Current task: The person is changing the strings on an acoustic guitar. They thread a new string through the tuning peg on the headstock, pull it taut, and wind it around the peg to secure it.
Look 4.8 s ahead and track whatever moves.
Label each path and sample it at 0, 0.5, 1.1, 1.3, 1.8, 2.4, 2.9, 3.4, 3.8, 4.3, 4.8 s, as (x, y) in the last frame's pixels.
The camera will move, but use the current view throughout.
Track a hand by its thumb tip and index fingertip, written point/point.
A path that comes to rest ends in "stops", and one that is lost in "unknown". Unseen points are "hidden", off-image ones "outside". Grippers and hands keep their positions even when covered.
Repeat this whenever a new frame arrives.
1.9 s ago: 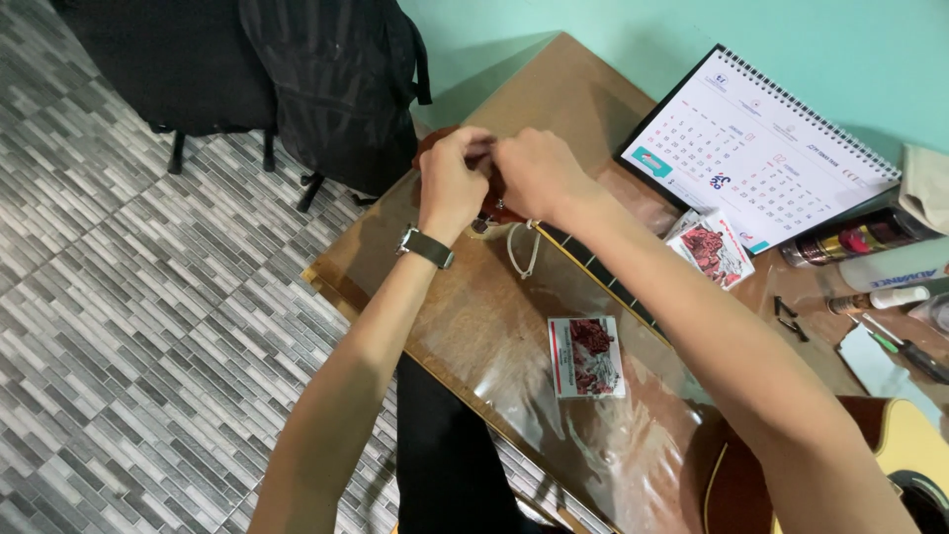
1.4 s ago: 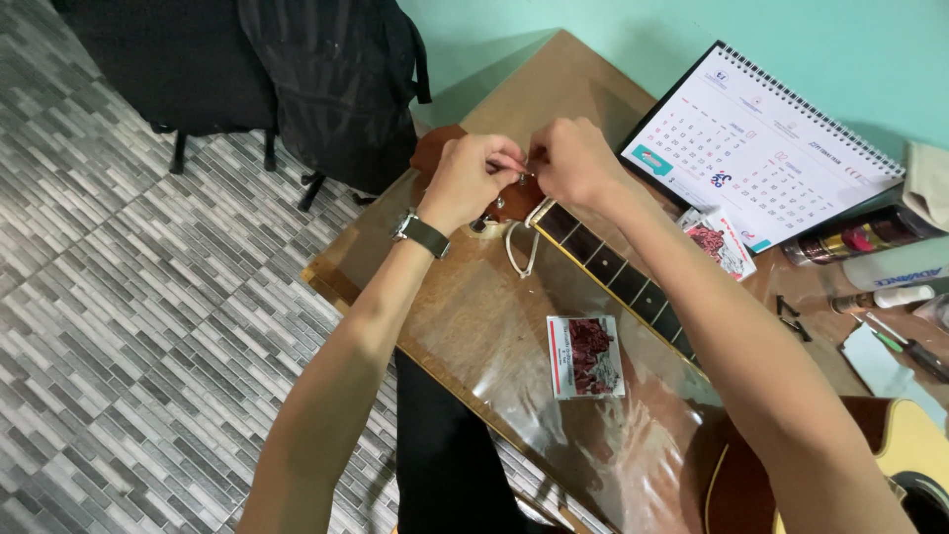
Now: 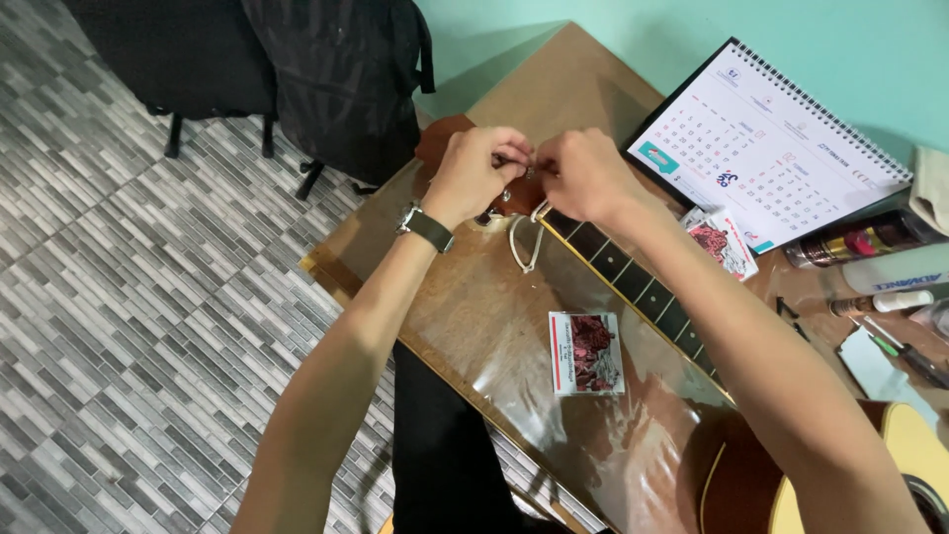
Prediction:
thin metal guitar string: (532, 166) (515, 144) (538, 168) stops
left hand: (521, 169)/(534, 150) (505, 151)/(515, 140) (522, 168)/(535, 154) (522, 168)/(534, 153) (524, 170)/(539, 157) (522, 171)/(536, 153) (527, 171)/(535, 154) (531, 170)/(526, 154) stops
right hand: (546, 176)/(538, 178) (537, 145)/(525, 157) (552, 179)/(538, 177) (549, 177)/(537, 175) (547, 175)/(543, 173) (543, 170)/(534, 167) (541, 175)/(533, 164) (540, 174)/(532, 167) (539, 171)/(533, 169) (537, 171)/(542, 170) (538, 168)/(542, 170)

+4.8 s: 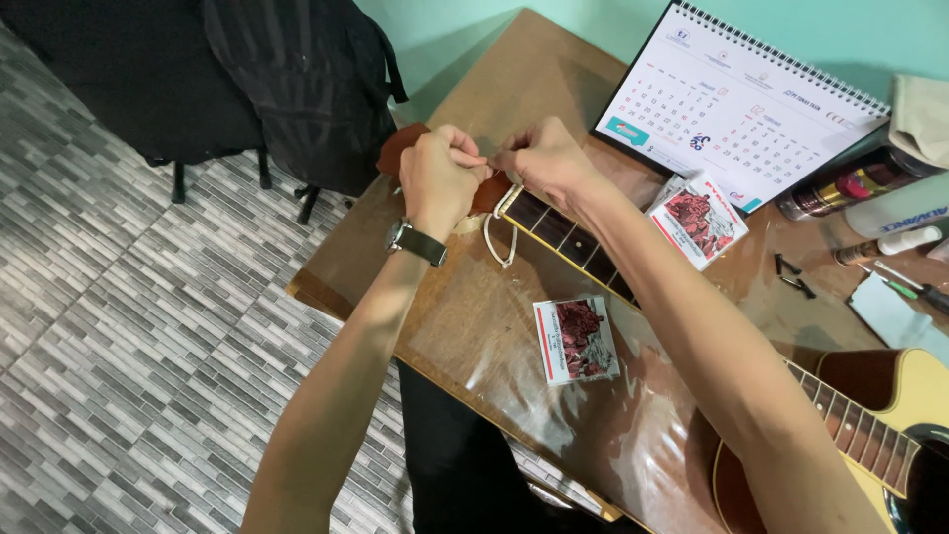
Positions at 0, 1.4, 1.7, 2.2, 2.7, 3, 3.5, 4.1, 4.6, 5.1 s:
left hand: (486, 171)/(477, 158) (486, 170)/(477, 156) (483, 171)/(478, 155) (482, 173)/(476, 157) (477, 175)/(475, 168) (467, 169)/(476, 159) (480, 173)/(477, 153) (487, 168)/(485, 154) stops
right hand: (494, 164)/(499, 165) (491, 169)/(497, 166) (490, 170)/(500, 166) (486, 171)/(500, 163) (493, 173)/(499, 170) (501, 173)/(501, 171) (525, 178)/(540, 192) (530, 147)/(528, 145) (510, 151)/(510, 143) (521, 164)/(503, 169)

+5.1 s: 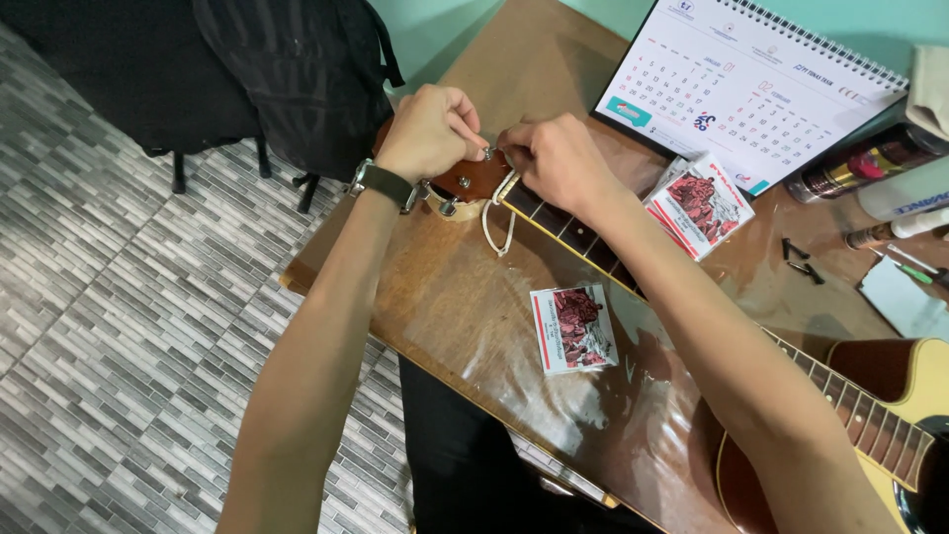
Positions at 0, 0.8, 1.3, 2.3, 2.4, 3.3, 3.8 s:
right hand: (518, 148)/(498, 154) (514, 148)/(495, 157) (514, 149)/(495, 152) (495, 147)/(488, 149) (496, 148)/(488, 150) (501, 148)/(484, 156) (505, 146)/(487, 147)

